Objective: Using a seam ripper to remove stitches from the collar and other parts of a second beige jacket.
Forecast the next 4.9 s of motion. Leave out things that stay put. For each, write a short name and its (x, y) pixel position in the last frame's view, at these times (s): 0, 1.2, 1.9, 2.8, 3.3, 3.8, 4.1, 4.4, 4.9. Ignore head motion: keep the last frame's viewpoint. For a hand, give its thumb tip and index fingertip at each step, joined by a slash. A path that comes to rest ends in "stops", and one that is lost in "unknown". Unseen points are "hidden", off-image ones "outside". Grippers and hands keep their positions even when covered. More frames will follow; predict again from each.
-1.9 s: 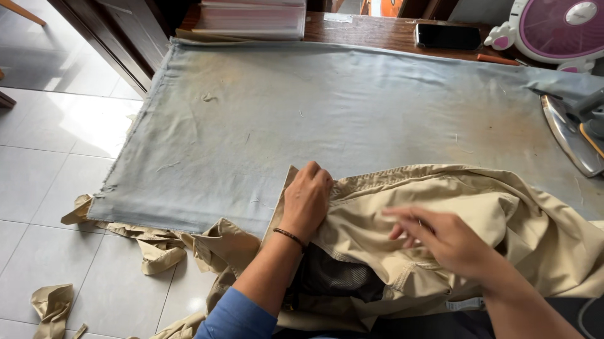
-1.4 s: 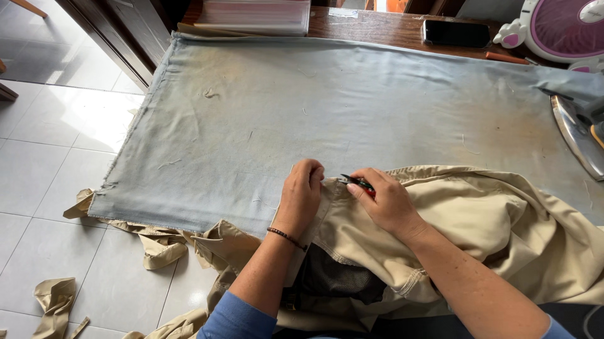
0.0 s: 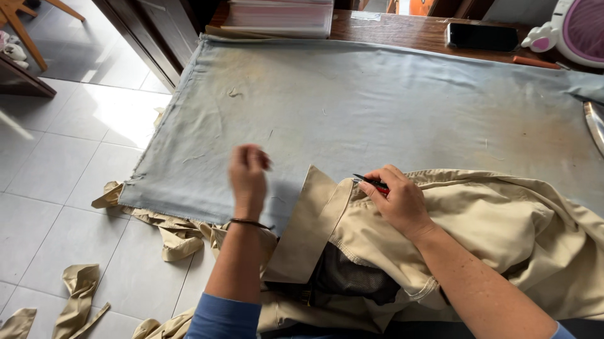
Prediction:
beige jacket: (444, 240) (436, 243) (438, 243) (437, 242) (436, 241) (436, 241) (434, 244) (435, 244) (322, 249)
red and black thread snips: (374, 184) (343, 204) (343, 205) (335, 194) (316, 187) (314, 190) (335, 183) (458, 160) (547, 235)
left hand: (253, 153)/(262, 156) (306, 189)/(304, 190) (326, 204)/(318, 206) (300, 193)/(295, 197) (298, 192)/(295, 198) (299, 191)/(293, 197) (269, 183)/(269, 179) (302, 202)/(294, 203) unknown
right hand: (363, 188)/(367, 184) (337, 214)/(342, 208) (339, 215)/(343, 208) (329, 205)/(331, 195) (314, 195)/(319, 191) (312, 199)/(315, 194) (317, 200)/(326, 183) (445, 174)/(437, 168) (536, 255)/(540, 255)

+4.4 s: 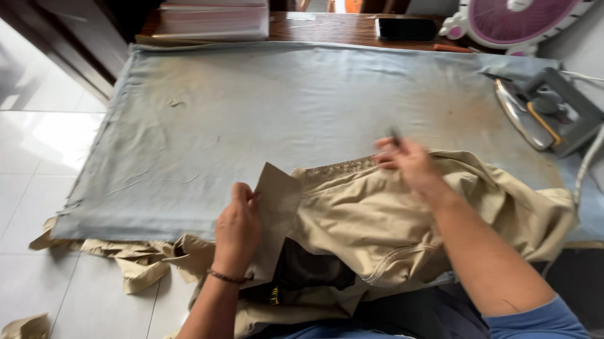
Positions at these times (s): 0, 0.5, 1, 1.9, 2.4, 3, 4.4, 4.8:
beige jacket: (387, 221) (287, 246) (304, 223) (313, 227) stops
red and black thread snips: (396, 141) (479, 197) (467, 174) (396, 157) (516, 165) (336, 173) (353, 175) (332, 176)
right hand: (387, 155)/(380, 151) (473, 217)/(476, 216) (483, 186)/(470, 167) (381, 167)/(373, 161) (516, 165)/(496, 133) (338, 184)/(342, 178) (344, 181)/(347, 175) (333, 184)/(337, 182)

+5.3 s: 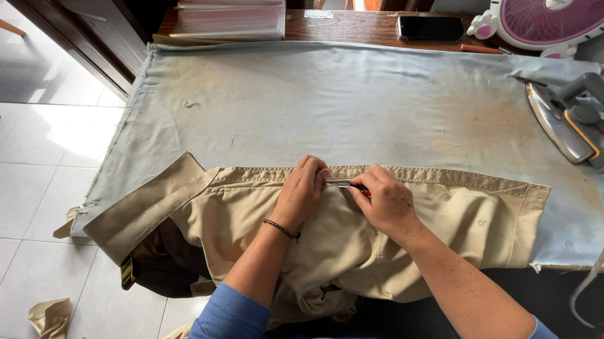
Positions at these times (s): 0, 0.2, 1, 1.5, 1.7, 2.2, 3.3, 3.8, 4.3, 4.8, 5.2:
red and black thread snips: (357, 187) (370, 177) (357, 184) (376, 172) (377, 172) (376, 173) (393, 175) outside (549, 198) (547, 230) (545, 231)
left hand: (327, 174)/(324, 177) (293, 160)/(295, 153) (334, 179)/(328, 180) (342, 185)/(339, 185) (351, 188)/(348, 186) (346, 190)/(344, 189) (335, 202)/(333, 169) (354, 217)/(365, 193) (478, 205)/(491, 184) (497, 237)/(499, 227) (476, 258)/(477, 251)
right hand: (352, 195)/(357, 190) (357, 186)/(365, 180) (352, 191)/(355, 184) (369, 175)/(370, 176) (371, 175)/(372, 175) (370, 176)/(371, 175) (385, 177)/(377, 179) (600, 200)/(602, 194) (517, 205)/(524, 197) (513, 235)/(521, 235) (516, 239)/(514, 253)

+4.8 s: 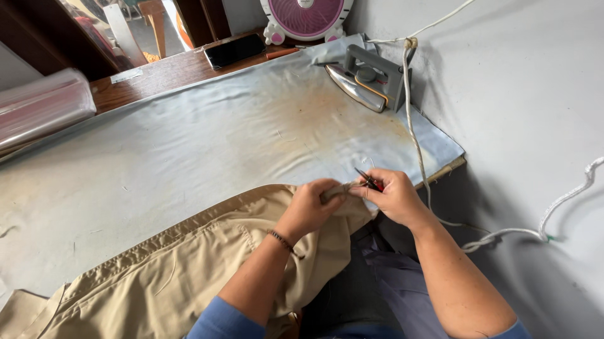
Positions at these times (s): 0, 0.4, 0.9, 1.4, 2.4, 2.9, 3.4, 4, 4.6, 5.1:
beige jacket: (212, 278) (189, 288) (180, 300) (181, 300) (181, 302) (178, 304) (180, 302) (178, 305) stops
red and black thread snips: (370, 181) (360, 186) (356, 227) (337, 235) (340, 233) (350, 220) (338, 239) (336, 225) (330, 241) (335, 225)
left hand: (344, 204)/(345, 194) (331, 233)/(332, 226) (324, 220)/(328, 228) (322, 223)/(325, 228) (325, 225)/(327, 230) (298, 223)/(302, 226) (319, 245)/(304, 231) (315, 243)/(313, 228) stops
right hand: (353, 197)/(358, 194) (345, 203)/(351, 214) (351, 216)/(341, 221) (334, 234)/(331, 247) (333, 238)/(331, 246) (333, 233)/(335, 233) (319, 241)/(320, 241) (330, 238)/(327, 223) (324, 244)/(322, 241) (328, 238)/(328, 242)

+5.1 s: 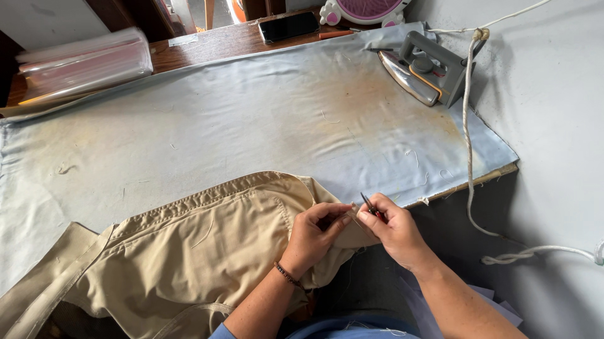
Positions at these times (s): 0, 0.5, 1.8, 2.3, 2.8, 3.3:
beige jacket: (212, 256) (211, 255) (208, 260) (246, 256) (248, 254) (258, 251)
red and black thread snips: (373, 208) (359, 216) (369, 211) (357, 178) (347, 153) (348, 151)
left hand: (353, 224)/(352, 211) (344, 218)/(346, 207) (343, 222)/(339, 208) (244, 244)/(229, 214) (202, 227)/(193, 218) (209, 207)/(213, 200)
right hand: (363, 219)/(362, 223) (361, 227)/(363, 216) (351, 220)/(367, 196) (368, 174)/(358, 167) (353, 164)/(347, 155) (348, 155)/(347, 150)

